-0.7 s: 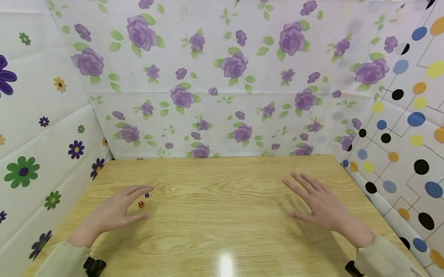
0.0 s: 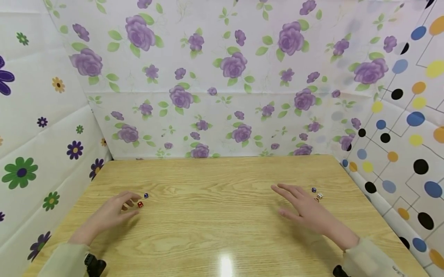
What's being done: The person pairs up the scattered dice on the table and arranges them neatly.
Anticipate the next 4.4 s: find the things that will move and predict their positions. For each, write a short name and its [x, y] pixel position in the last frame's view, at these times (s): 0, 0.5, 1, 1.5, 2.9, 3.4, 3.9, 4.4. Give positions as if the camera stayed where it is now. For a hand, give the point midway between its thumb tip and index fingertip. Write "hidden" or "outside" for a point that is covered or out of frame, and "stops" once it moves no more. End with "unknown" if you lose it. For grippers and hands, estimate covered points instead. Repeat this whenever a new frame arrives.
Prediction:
red die: [140, 204] [140, 204] [140, 204] [142, 204] [171, 211] [179, 213] [191, 220] [204, 223]
left hand: [140, 203] [141, 203] [141, 205] [142, 204] [171, 210] [178, 213] [191, 218] [202, 223]
right hand: [272, 197] [267, 205] [263, 207] [262, 209] [253, 217] [244, 221] [237, 225] [233, 225]

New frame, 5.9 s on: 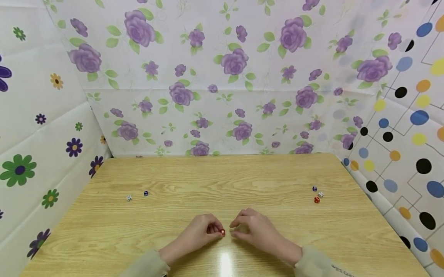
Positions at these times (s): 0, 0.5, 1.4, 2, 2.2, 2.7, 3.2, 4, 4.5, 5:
right hand: [229, 228] [227, 235] [224, 235] [224, 235] [224, 235] [225, 234] [243, 217] [299, 188] [311, 194] [312, 199]

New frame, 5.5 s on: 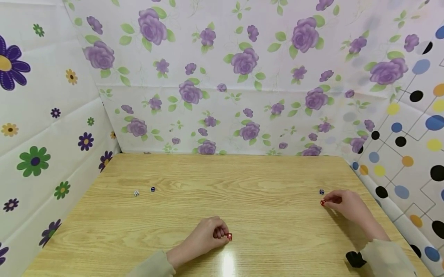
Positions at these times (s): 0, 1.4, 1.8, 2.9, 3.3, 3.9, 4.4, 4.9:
red die: [323, 202] [272, 214] [256, 223] [234, 235] stops
right hand: [318, 201] [269, 213] [254, 222] [232, 234] stops

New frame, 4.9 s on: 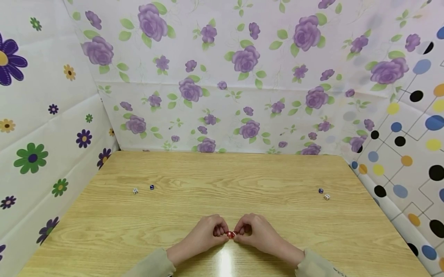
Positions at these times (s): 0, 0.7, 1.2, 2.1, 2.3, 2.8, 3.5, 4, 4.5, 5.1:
blue die: [152, 187] [152, 187] [152, 187] [152, 187] [152, 187] [152, 187] [151, 187] [151, 187] [160, 190] [172, 194]
left hand: [225, 233] [225, 234] [225, 234] [187, 197] [173, 186] [155, 182] [151, 187] [151, 187] [159, 190] [170, 194]

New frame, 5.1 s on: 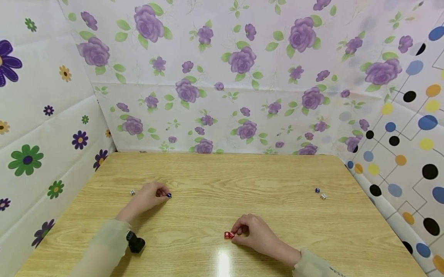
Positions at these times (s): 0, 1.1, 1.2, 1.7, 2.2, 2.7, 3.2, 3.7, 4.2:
blue die: [169, 195] [185, 201] [187, 202] [198, 207] [209, 212] [220, 217] [225, 220] stops
left hand: [167, 195] [183, 200] [186, 202] [197, 207] [207, 212] [217, 217] [222, 219] stops

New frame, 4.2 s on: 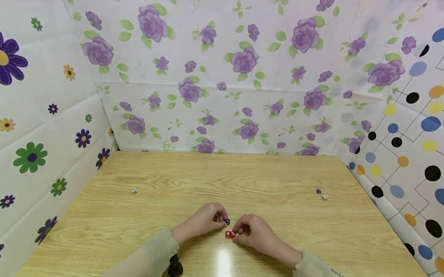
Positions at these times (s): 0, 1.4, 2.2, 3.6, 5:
blue die: [318, 191] [318, 191] hidden [309, 192] [258, 209]
right hand: [230, 234] [237, 228] [296, 178] [304, 190] [254, 208]

